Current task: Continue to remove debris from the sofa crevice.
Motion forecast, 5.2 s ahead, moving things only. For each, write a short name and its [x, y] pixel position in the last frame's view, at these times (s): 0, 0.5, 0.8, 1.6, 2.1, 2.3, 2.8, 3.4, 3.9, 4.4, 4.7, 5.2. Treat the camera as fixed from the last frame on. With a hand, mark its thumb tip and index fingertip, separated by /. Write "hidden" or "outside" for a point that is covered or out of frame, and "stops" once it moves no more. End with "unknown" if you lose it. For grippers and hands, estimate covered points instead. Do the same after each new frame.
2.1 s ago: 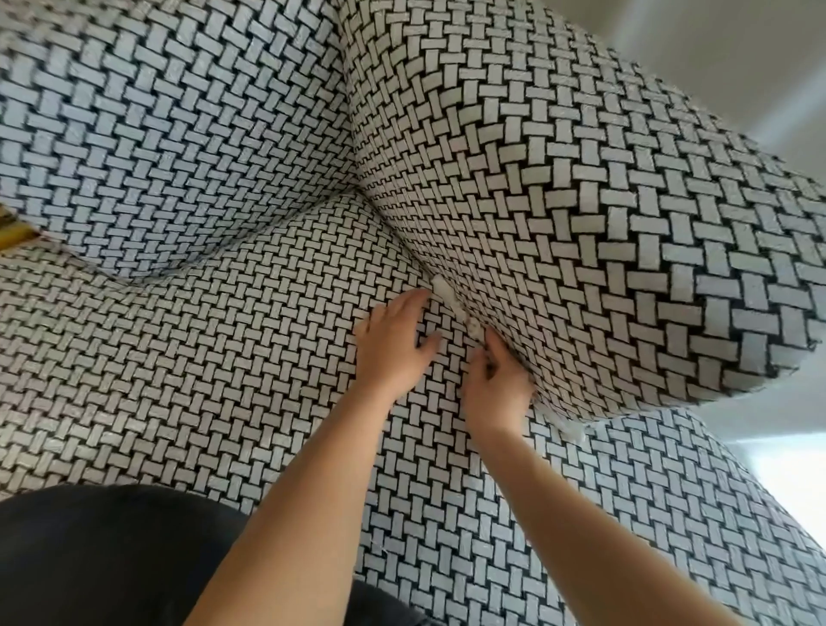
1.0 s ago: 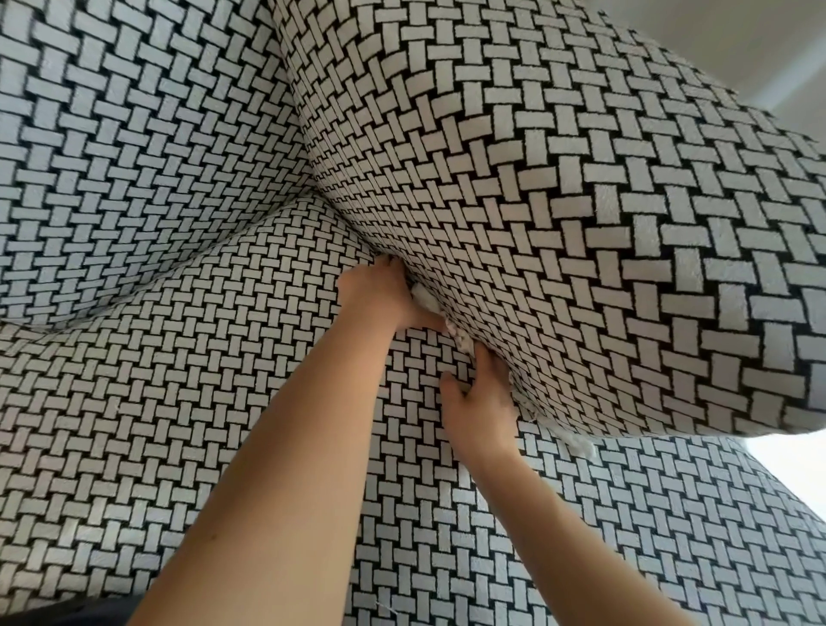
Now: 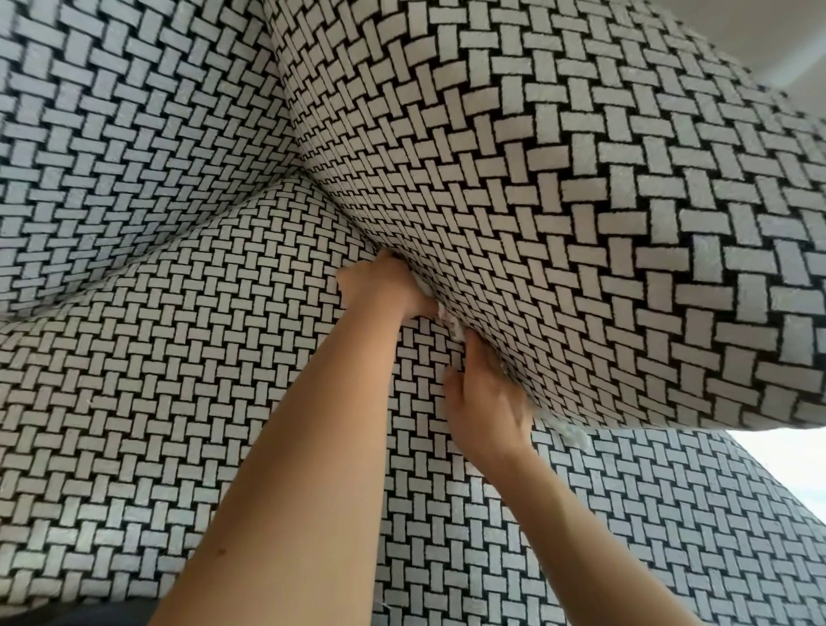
crumpled white tissue wad: [445, 315] [443, 316] [430, 297] [441, 316] [427, 290] [419, 287] [326, 315] outside outside outside outside hidden
left hand: [444, 301]/[402, 249] [440, 301]/[403, 267] [435, 302]/[405, 265] [426, 286]/[410, 278] [427, 288]/[413, 279] [415, 284]/[417, 275] [336, 330]/[356, 335] outside outside outside outside outside
right hand: [452, 362]/[470, 316] [445, 339]/[454, 326] [440, 336]/[449, 323] [444, 329]/[439, 318] [438, 325]/[439, 306] [431, 325]/[438, 290] [351, 355]/[335, 320] outside outside outside outside outside

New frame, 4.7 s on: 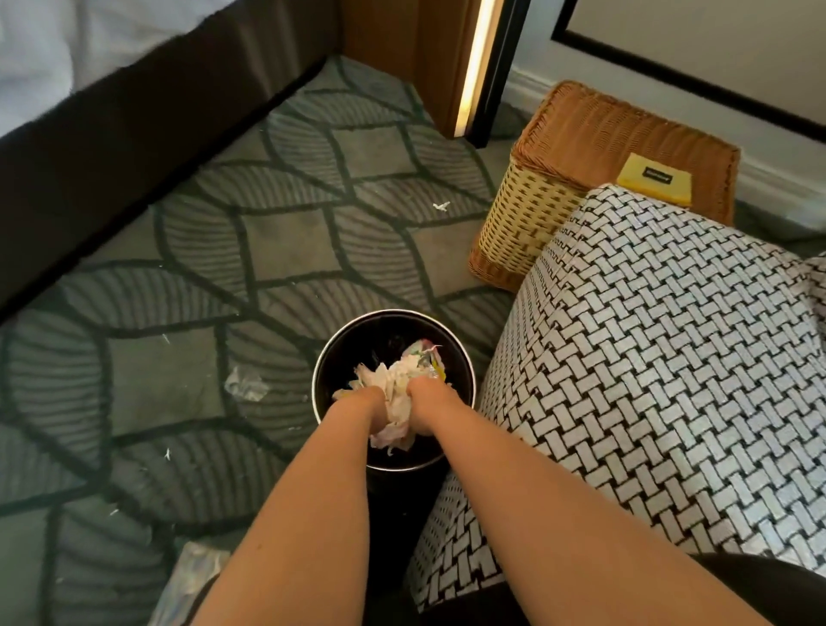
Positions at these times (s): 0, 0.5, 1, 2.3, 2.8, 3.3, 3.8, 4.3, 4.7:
left hand: [376, 419]/[366, 404] [377, 409]/[371, 390] [447, 403]/[429, 391] outside outside outside outside outside outside
right hand: [411, 419]/[411, 407] [433, 404]/[428, 391] [498, 395]/[477, 373] outside outside outside outside outside outside

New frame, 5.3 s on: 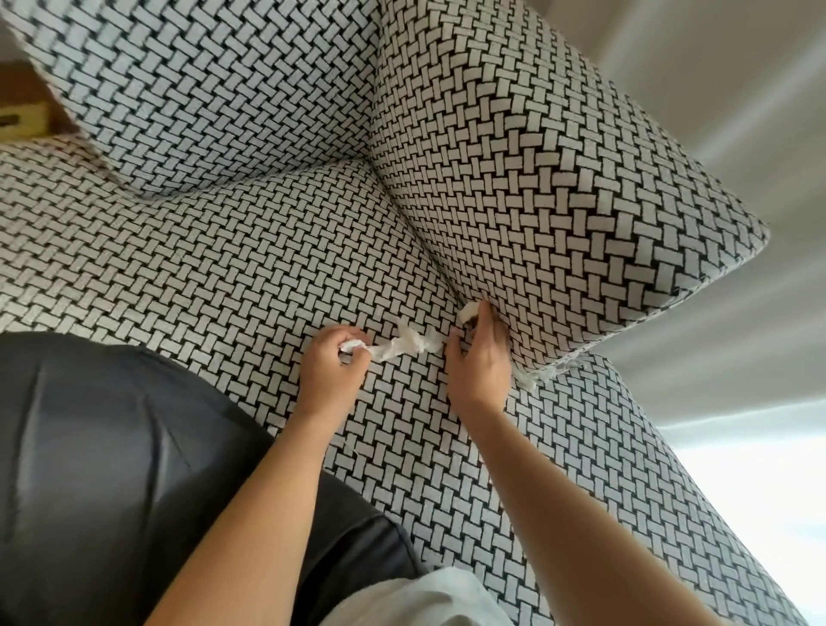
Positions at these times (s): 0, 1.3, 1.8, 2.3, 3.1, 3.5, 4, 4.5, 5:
twisted white tissue strip: [398, 343] [406, 357] [401, 359] [391, 353] [249, 282] outside outside outside outside
small white tissue scrap: [467, 312] [474, 332] [476, 329] [478, 326] [318, 266] outside outside outside hidden
left hand: [363, 347]/[367, 338] [394, 374]/[386, 359] [395, 370]/[385, 354] [382, 356]/[379, 347] [236, 280]/[247, 271] outside outside outside outside
right hand: [456, 332]/[486, 301] [484, 333]/[485, 343] [471, 331]/[477, 329] [471, 315]/[464, 326] [291, 257]/[287, 268] outside outside outside outside

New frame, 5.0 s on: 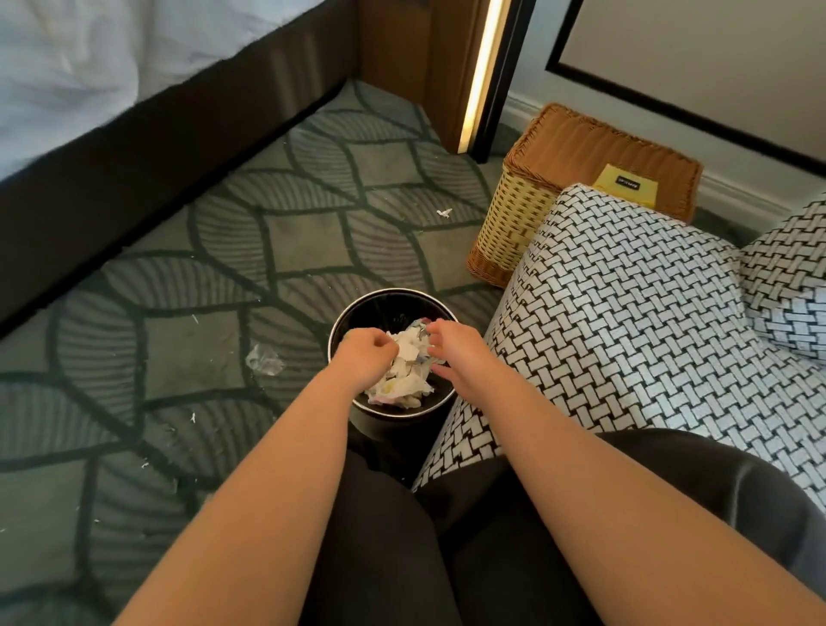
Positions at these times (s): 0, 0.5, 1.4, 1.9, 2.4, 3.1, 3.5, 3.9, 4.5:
left hand: [393, 345]/[399, 349] [555, 367]/[565, 402] outside outside outside outside outside outside outside
right hand: [430, 331]/[424, 332] [595, 392]/[574, 367] outside outside outside outside outside outside outside

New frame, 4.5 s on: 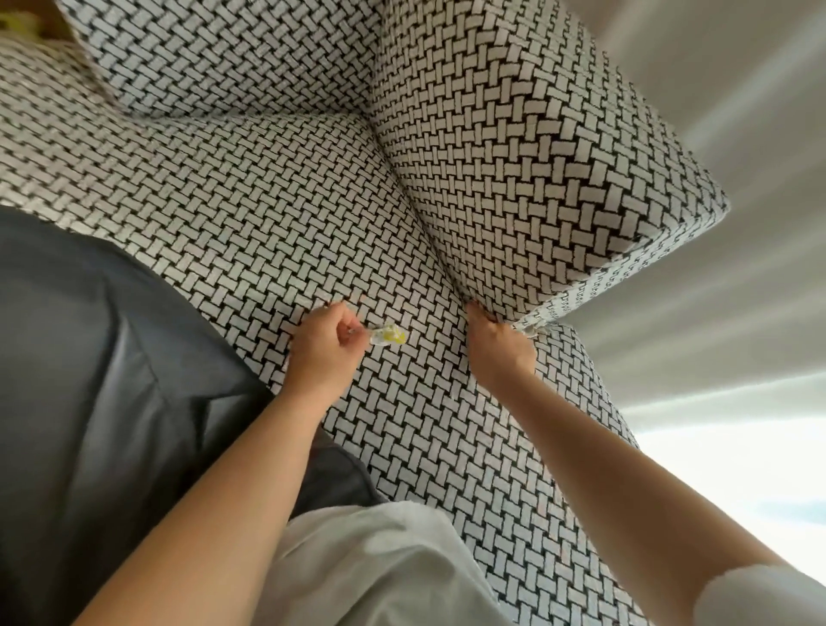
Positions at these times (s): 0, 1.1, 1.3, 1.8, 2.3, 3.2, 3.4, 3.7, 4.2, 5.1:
white and yellow wrapper: [386, 336] [406, 359] [412, 369] [394, 363] [380, 362] [372, 360] [369, 360] [361, 363] [360, 374] [349, 325]
crumpled white paper piece: hidden [488, 349] [487, 349] [513, 342] [512, 339] [520, 340] [518, 339] [521, 336] [496, 353] [365, 301]
left hand: [366, 324]/[358, 330] [424, 334]/[403, 286] [448, 382]/[418, 314] [408, 359]/[382, 325] [392, 336]/[368, 332] [385, 331]/[368, 332] [382, 329]/[366, 332] [368, 324]/[360, 327] [384, 330]/[367, 339] [332, 287]/[327, 274]
right hand: [479, 331]/[472, 299] [482, 355]/[486, 366] [481, 358]/[487, 362] [499, 333]/[543, 323] [488, 333]/[555, 319] [495, 336]/[522, 335] [496, 336]/[520, 336] [494, 334]/[516, 340] [478, 360]/[491, 352] [358, 304]/[348, 308]

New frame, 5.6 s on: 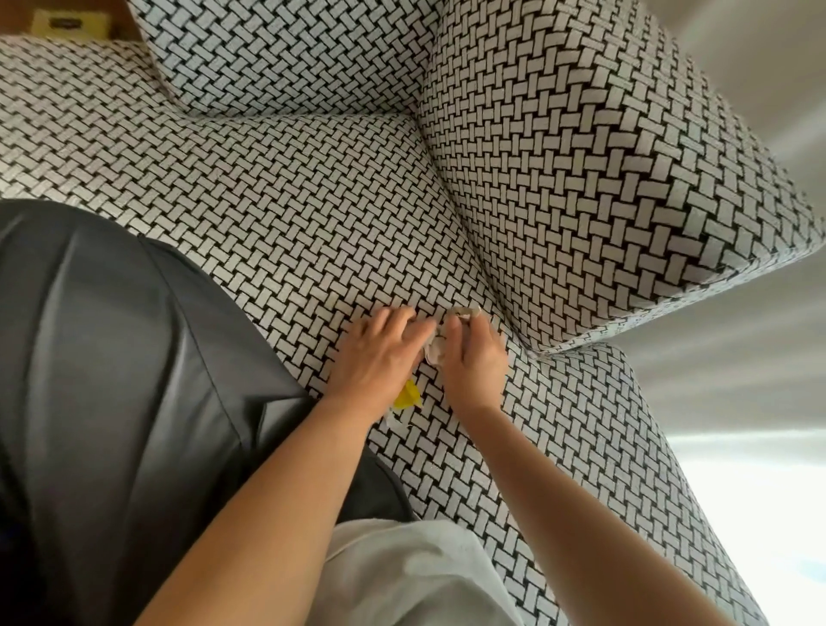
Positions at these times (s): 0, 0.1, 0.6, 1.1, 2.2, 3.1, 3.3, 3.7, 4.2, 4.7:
white and yellow wrapper: [407, 394] [405, 392] [384, 349] [357, 337] [392, 379] [299, 294] [151, 234] outside outside outside
crumpled white paper piece: [443, 338] [440, 336] [473, 324] [388, 349] [401, 344] [386, 253] [265, 158] outside hidden hidden
left hand: [414, 360]/[430, 317] [419, 346]/[420, 315] [351, 297]/[361, 333] [302, 301]/[322, 313] [389, 335]/[361, 309] [234, 211]/[262, 229] [43, 91]/[54, 177] outside outside outside
right hand: [458, 315]/[451, 330] [456, 311]/[448, 327] [482, 304]/[465, 332] [383, 339]/[395, 350] [415, 333]/[414, 314] [362, 246]/[342, 251] [225, 154]/[211, 174] outside outside outside

